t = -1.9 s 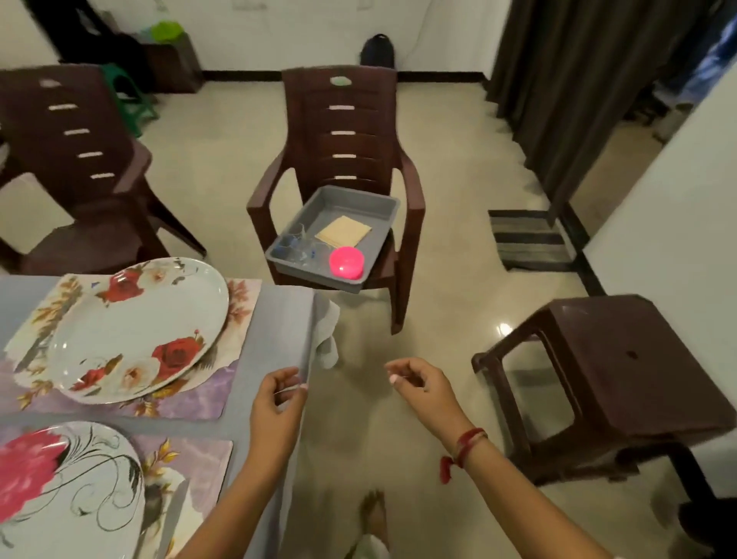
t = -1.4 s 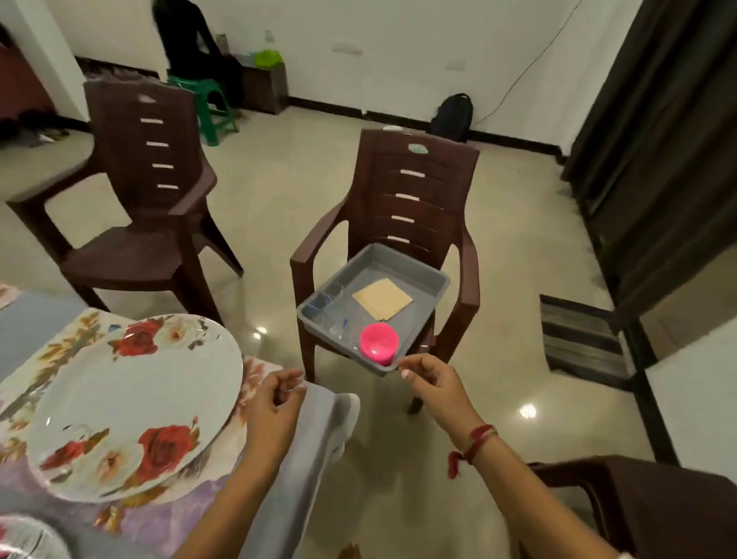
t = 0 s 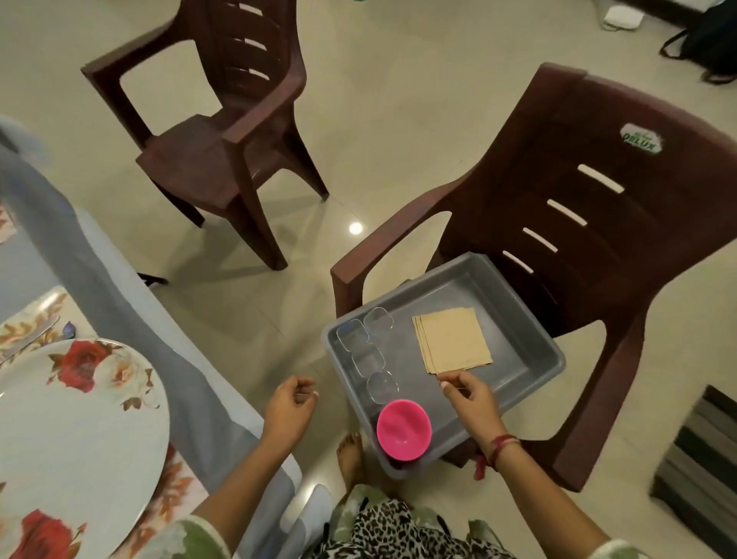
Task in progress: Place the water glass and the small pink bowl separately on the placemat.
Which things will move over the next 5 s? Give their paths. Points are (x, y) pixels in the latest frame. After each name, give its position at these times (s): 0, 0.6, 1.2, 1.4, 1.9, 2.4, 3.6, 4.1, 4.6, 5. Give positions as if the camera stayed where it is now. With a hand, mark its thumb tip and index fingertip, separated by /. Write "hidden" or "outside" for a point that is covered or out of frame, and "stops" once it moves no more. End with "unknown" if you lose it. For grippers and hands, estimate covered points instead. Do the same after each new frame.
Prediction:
clear drinking glass: (383, 387) (383, 387) (383, 389) (393, 389) (431, 381) (442, 365) outside outside outside outside
clear drinking glass: (368, 361) (368, 361) (368, 361) (368, 361) (384, 360) (344, 338) outside outside outside outside
left hand: (313, 392)/(314, 385) (355, 390)/(336, 362) (364, 385)/(357, 350) (373, 382)/(359, 348) (391, 376)/(373, 349) (357, 360)/(331, 322) outside outside outside outside
right hand: (442, 386)/(436, 380) (391, 398)/(406, 365) (369, 393)/(388, 367) (378, 394)/(399, 366) (409, 391)/(436, 359) (417, 390)/(446, 349) outside outside outside outside

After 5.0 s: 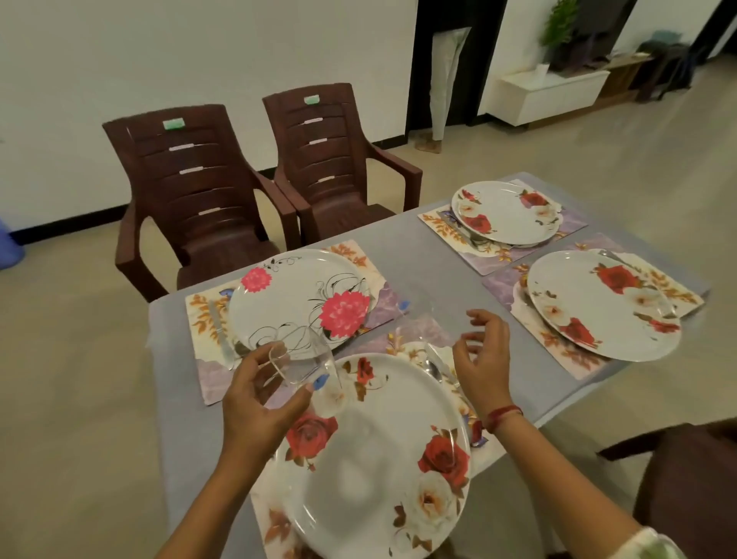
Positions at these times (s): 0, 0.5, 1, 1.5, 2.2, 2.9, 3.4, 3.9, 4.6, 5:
clear drinking glass: (305, 363) (530, 317) (624, 279) (654, 219) (618, 223) (691, 204) hidden hidden hidden hidden
left hand: (320, 390)/(288, 344) (523, 346)/(496, 306) (628, 298)/(596, 260) (623, 254)/(582, 232) (602, 254)/(569, 245) (594, 305)/(583, 292) outside outside outside outside
right hand: (458, 338)/(466, 315) (540, 354)/(526, 295) (595, 322)/(579, 279) (641, 245)/(635, 217) (607, 239)/(596, 217) (631, 247)/(635, 231) (602, 436)/(604, 420) outside outside outside

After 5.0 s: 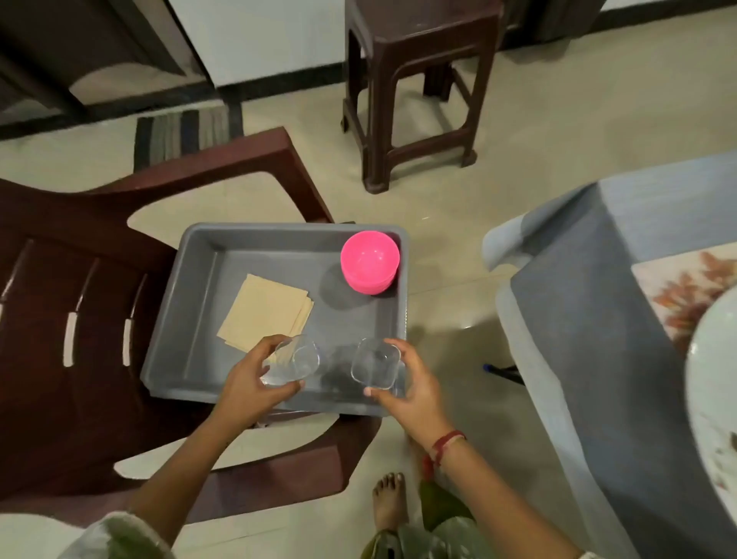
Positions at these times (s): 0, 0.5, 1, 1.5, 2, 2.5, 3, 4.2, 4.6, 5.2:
clear drinking glass: (377, 363) (672, 479) hidden hidden outside outside hidden hidden hidden hidden
clear drinking glass: (293, 361) (389, 390) outside outside outside outside outside stops
left hand: (305, 385)/(295, 343) (390, 494)/(400, 337) unknown
right hand: (363, 390)/(381, 343) (643, 539)/(714, 417) unknown

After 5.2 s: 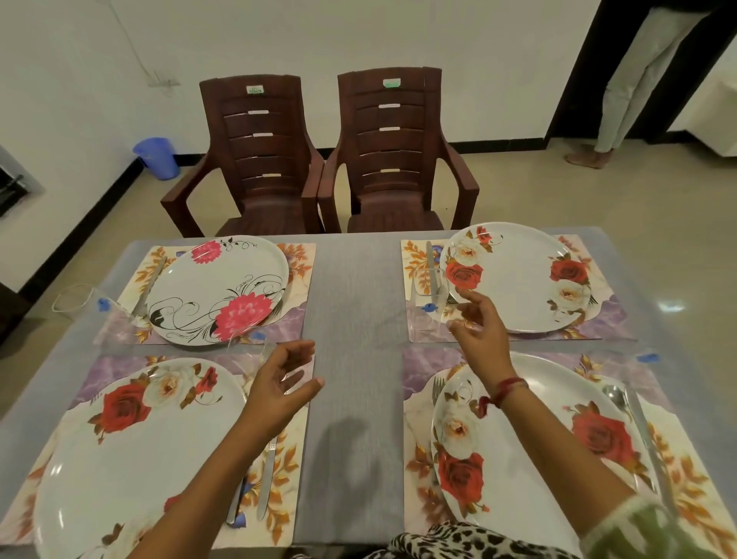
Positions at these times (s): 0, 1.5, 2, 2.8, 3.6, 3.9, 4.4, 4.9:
small pink bowl: hidden outside outside outside outside outside (88, 426) (172, 358)
left hand: (322, 382)/(317, 346) outside outside outside outside outside (54, 495)/(44, 409) (7, 474)/(8, 397)
right hand: (448, 322)/(459, 292) outside outside outside outside outside (21, 471)/(42, 465) (115, 388)/(148, 387)

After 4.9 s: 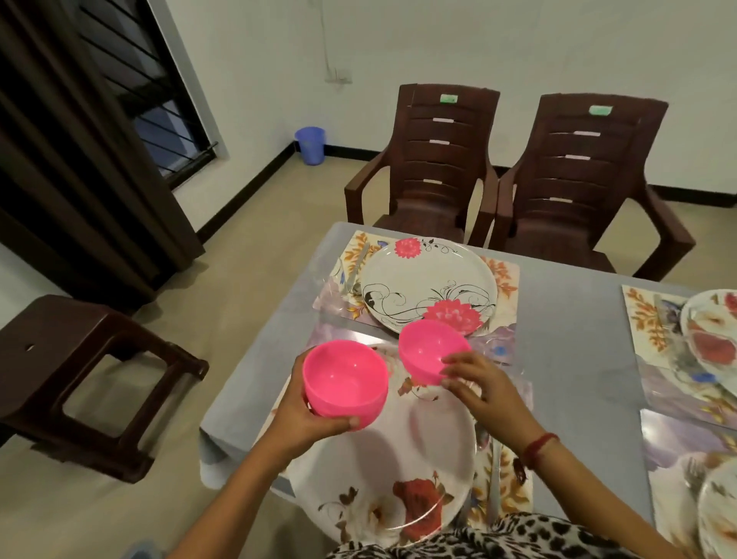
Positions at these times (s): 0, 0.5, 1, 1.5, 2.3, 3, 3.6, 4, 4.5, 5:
small pink bowl: (434, 352) (409, 392) stops
small pink bowl: (346, 379) (346, 385) (504, 434) outside outside stops
small pink bowl: hidden hidden hidden (727, 517) (716, 495) outside outside outside stops
small pink bowl: hidden hidden hidden hidden hidden outside outside outside (736, 457) (440, 291)
left hand: (364, 427)/(328, 349) (341, 441)/(330, 354) (515, 514)/(511, 397) outside outside outside outside outside/(730, 389) outside/(650, 380) (375, 349)/(355, 297)
right hand: (444, 376)/(435, 378) (412, 420)/(408, 382) (578, 503)/(549, 483) outside outside outside outside outside (708, 492)/(710, 474) (438, 338)/(448, 331)

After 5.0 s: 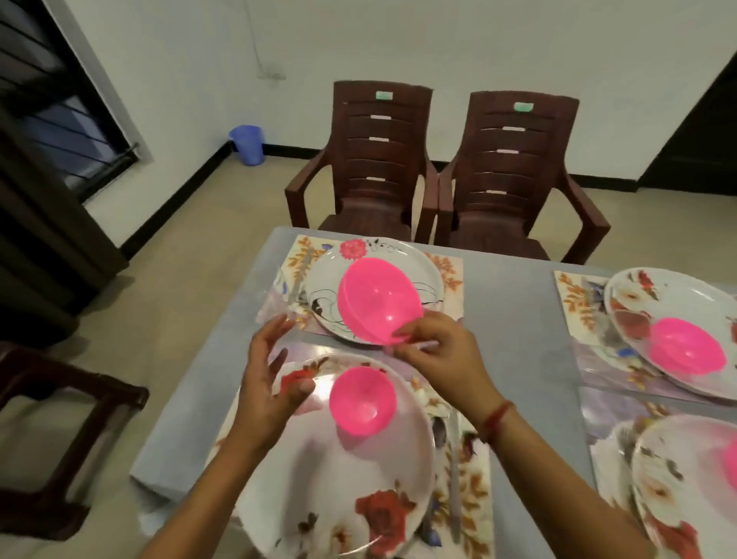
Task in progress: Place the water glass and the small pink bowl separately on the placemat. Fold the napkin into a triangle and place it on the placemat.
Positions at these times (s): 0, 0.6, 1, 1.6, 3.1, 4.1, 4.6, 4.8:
left hand: (313, 373)/(291, 314) (250, 355)/(245, 321) (270, 347)/(264, 315) (297, 495)/(295, 491) outside outside outside outside
right hand: (382, 349)/(392, 340) (372, 330)/(379, 333) (362, 324)/(380, 302) (407, 485)/(398, 465) outside outside outside unknown

